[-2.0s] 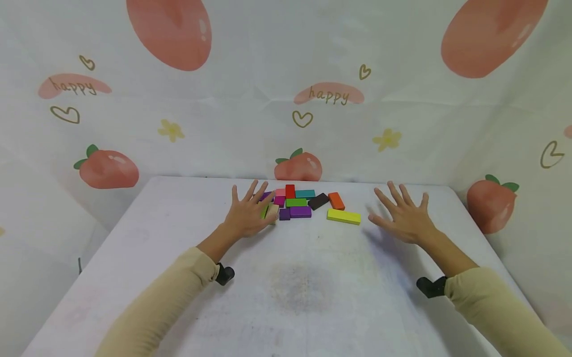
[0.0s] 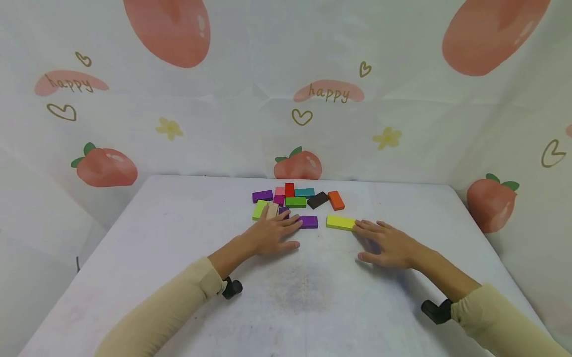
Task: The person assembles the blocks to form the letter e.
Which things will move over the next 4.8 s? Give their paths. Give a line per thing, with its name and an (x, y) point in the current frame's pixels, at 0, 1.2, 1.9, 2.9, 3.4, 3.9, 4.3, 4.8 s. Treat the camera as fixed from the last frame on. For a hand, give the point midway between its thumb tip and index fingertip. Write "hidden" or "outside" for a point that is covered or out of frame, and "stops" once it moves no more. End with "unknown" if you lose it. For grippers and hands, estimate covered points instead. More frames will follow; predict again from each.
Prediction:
long yellow block: (342, 223) (346, 242) (349, 253) (350, 260) stops
purple rectangular block: (307, 221) (315, 245) (318, 253) (321, 259) stops
left hand: (299, 236) (306, 262) (309, 269) (312, 279) unknown
right hand: (354, 243) (359, 268) (363, 275) (367, 282) stops

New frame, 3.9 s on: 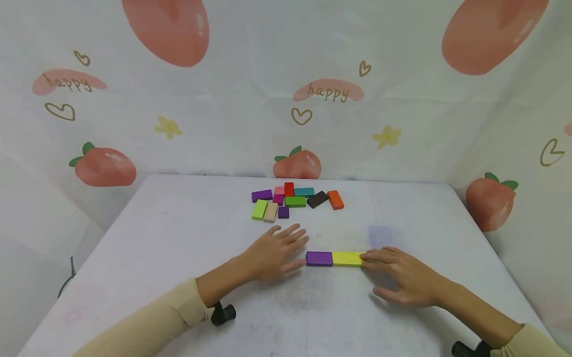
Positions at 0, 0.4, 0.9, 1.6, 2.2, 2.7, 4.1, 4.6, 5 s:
small dark purple square block: (283, 212) (283, 212) (285, 212) (287, 229) (292, 249) (294, 255) hidden (301, 259) (301, 259)
left hand: (305, 253) (281, 222) (281, 222) (282, 242) (286, 264) (288, 270) unknown

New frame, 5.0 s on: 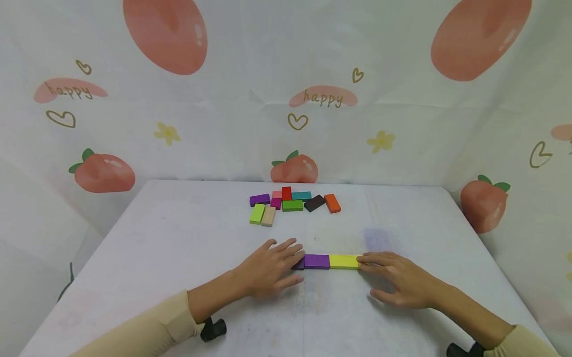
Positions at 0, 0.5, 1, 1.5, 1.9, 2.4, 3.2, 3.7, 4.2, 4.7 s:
orange block: (333, 203) (333, 203) (333, 203) (333, 203) (333, 203) (332, 203) (338, 214) (341, 221) (346, 227) (353, 234)
left hand: (302, 269) (308, 232) (316, 211) (323, 210) (327, 210) (330, 213) (336, 226) (336, 232) (339, 237) (346, 245)

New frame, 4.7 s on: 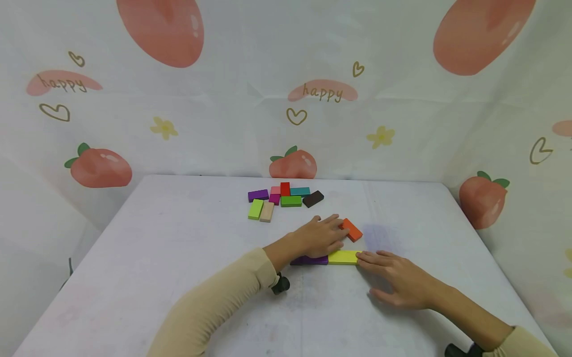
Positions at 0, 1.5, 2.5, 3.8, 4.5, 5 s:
orange block: (351, 230) (357, 234) (360, 238) stops
left hand: (344, 241) (348, 244) (351, 247) (351, 247) (344, 228) (318, 205)

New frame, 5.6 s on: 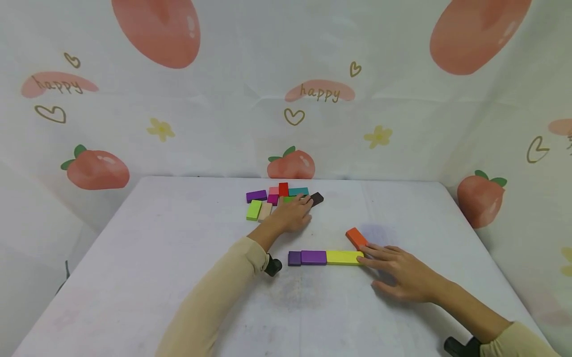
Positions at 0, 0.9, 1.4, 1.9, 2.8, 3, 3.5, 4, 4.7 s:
dark brown block: (315, 199) (321, 213) (324, 216) (329, 218) (334, 221) (335, 222) (339, 224) stops
left hand: (311, 210) (315, 219) (316, 219) (320, 218) (325, 219) (327, 219) (330, 221) stops

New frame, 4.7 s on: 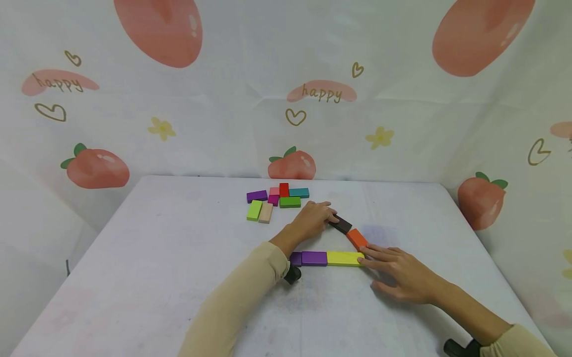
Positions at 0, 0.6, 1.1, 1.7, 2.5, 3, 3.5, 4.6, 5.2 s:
green block: (290, 202) (290, 202) (290, 202) (291, 202) (305, 211) (312, 214) stops
left hand: (332, 221) (316, 206) (286, 200) (283, 200) (298, 208) (305, 211) (309, 212) (300, 195) (294, 190)

